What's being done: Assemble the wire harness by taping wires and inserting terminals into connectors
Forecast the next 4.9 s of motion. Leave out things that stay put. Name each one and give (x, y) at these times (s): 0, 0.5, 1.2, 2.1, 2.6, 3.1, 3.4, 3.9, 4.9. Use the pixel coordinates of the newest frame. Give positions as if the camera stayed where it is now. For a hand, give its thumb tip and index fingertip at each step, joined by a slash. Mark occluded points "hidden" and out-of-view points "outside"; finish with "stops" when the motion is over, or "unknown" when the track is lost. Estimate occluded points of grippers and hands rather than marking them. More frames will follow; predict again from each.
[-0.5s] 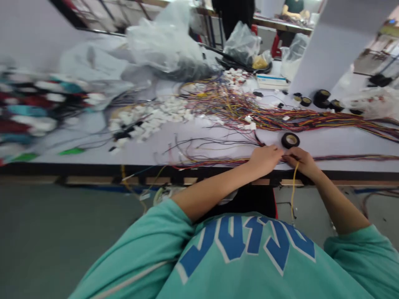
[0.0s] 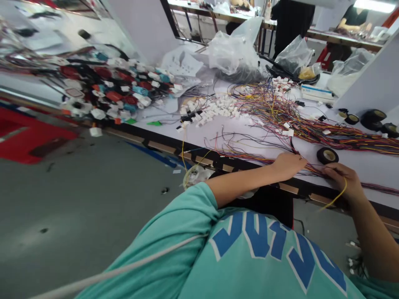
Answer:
multicolored wire harness: (309, 169) (305, 169) (316, 172) (318, 174) (320, 175) (317, 173) (318, 173) (318, 178) (324, 180)
yellow wire: (342, 191) (351, 193) (386, 202) (331, 167) (329, 164) (372, 160) (365, 155) (382, 186) (359, 192)
left hand: (297, 165)/(301, 164) (291, 163)/(295, 163) (317, 172)/(311, 172) (311, 169)/(313, 162) (310, 176)/(311, 173) (305, 178)/(307, 177) (310, 177)/(308, 177) (311, 183)/(312, 183) (321, 176)/(322, 179)
right hand: (321, 169)/(320, 171) (325, 167)/(322, 169) (327, 165)/(323, 165) (338, 150)/(331, 155) (342, 139)/(332, 147) (389, 143)/(373, 147) (381, 139)/(360, 144) (348, 167)/(349, 166) (332, 173)/(325, 173)

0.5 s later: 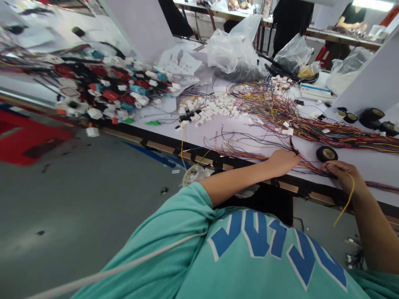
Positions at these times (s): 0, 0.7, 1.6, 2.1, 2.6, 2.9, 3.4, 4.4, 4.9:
multicolored wire harness: (305, 168) (316, 171) (318, 173) (320, 174) (318, 172) (319, 172) (319, 177) (324, 179) (320, 179)
yellow wire: (351, 191) (386, 200) (331, 166) (330, 163) (372, 159) (366, 154) (382, 184) (359, 190) (359, 173)
left hand: (292, 162)/(295, 162) (317, 171)/(311, 170) (312, 168)/(314, 161) (310, 175)/(312, 172) (306, 177)/(307, 176) (310, 175)/(308, 176) (312, 182)/(313, 182) (321, 175)/(322, 177) (308, 179)/(308, 181)
right hand: (326, 166)/(322, 168) (328, 164)/(324, 163) (338, 149)/(332, 154) (342, 137)/(332, 146) (389, 141)/(374, 146) (382, 138)/(360, 143) (348, 166)/(349, 165) (332, 172)/(326, 172) (329, 167)/(326, 174)

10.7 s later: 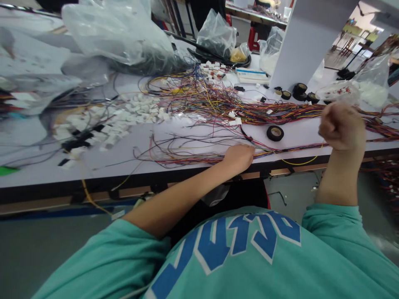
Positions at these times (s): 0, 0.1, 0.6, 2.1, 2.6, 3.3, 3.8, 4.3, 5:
multicolored wire harness: (257, 153) (257, 153) (259, 153) (237, 150) (231, 152) (211, 158) (211, 158) (204, 156) (213, 154)
yellow wire: (305, 163) (306, 164) (281, 169) (280, 150) (271, 140) hidden hidden hidden hidden
left hand: (250, 155)/(249, 156) (250, 155)/(249, 155) (250, 152)/(249, 154) (211, 147)/(211, 150) (204, 154)/(205, 157) (169, 153)/(169, 153) (175, 152)/(174, 157) (169, 137)/(172, 137) (155, 114)/(156, 111)
right hand: (328, 110)/(323, 119) (295, 134)/(296, 138) (269, 155)/(267, 156) (260, 124)/(260, 132) (253, 106)/(255, 114) (179, 156)/(180, 153) (181, 160)/(175, 162) (182, 145)/(184, 144) (193, 134)/(191, 129)

